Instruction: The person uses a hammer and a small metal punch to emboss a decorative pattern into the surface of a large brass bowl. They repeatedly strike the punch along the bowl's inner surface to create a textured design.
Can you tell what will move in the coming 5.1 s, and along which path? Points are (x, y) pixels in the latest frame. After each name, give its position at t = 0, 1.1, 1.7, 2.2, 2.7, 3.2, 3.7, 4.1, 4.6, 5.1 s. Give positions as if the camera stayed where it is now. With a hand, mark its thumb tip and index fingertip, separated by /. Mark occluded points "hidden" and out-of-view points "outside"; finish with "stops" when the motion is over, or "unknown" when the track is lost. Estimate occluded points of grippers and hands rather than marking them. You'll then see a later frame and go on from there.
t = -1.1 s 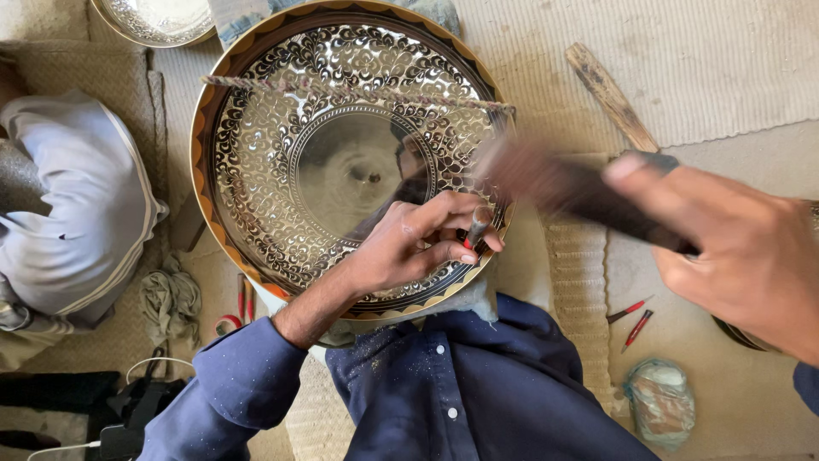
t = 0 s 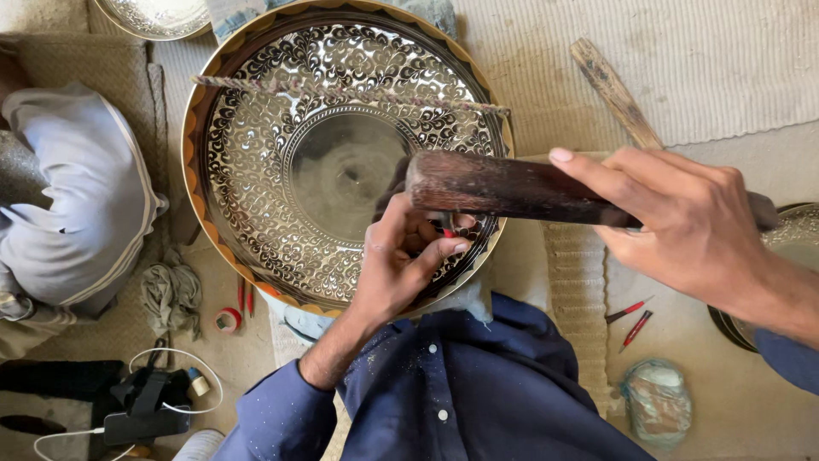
dark wooden mallet stick: (582, 195) (551, 167) (562, 151) (555, 162) (546, 150) (574, 179) (562, 135) (594, 105) (563, 180) (547, 132)
small metal punch with red grip: (449, 227) (451, 214) (452, 214) (450, 212) (450, 210) (448, 220) (447, 215) (440, 208) (443, 218) (445, 209)
left hand: (460, 243)/(444, 193) (459, 243)/(451, 192) (460, 242)/(451, 197) (459, 238)/(447, 198) (459, 238)/(450, 192) (456, 236)/(447, 193) (454, 236)/(450, 190) (450, 229)/(440, 187) stops
right hand: (604, 217)/(562, 151) (606, 201)/(536, 121) (618, 196)/(553, 124) (609, 183)/(565, 93) (594, 200)/(543, 120) (608, 193)/(541, 127) (606, 192)/(541, 119) (599, 184)/(576, 87) (592, 187)/(547, 115) (593, 187)/(534, 115)

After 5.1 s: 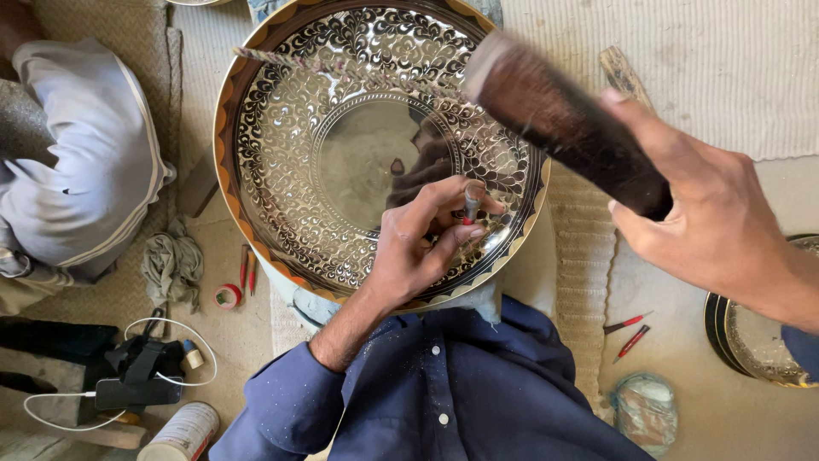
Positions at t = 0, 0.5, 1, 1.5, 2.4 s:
dark wooden mallet stick: (589, 138) (604, 177) (590, 161) (598, 141) (567, 158)
left hand: (469, 229)/(473, 186) (468, 225)/(475, 185) (468, 228)/(471, 192) (464, 216)/(458, 174) (470, 218)/(474, 179)
right hand: (626, 199)/(582, 120) (634, 197)/(570, 133) (630, 194)/(590, 110) (630, 180)/(625, 93) (626, 192)/(570, 118)

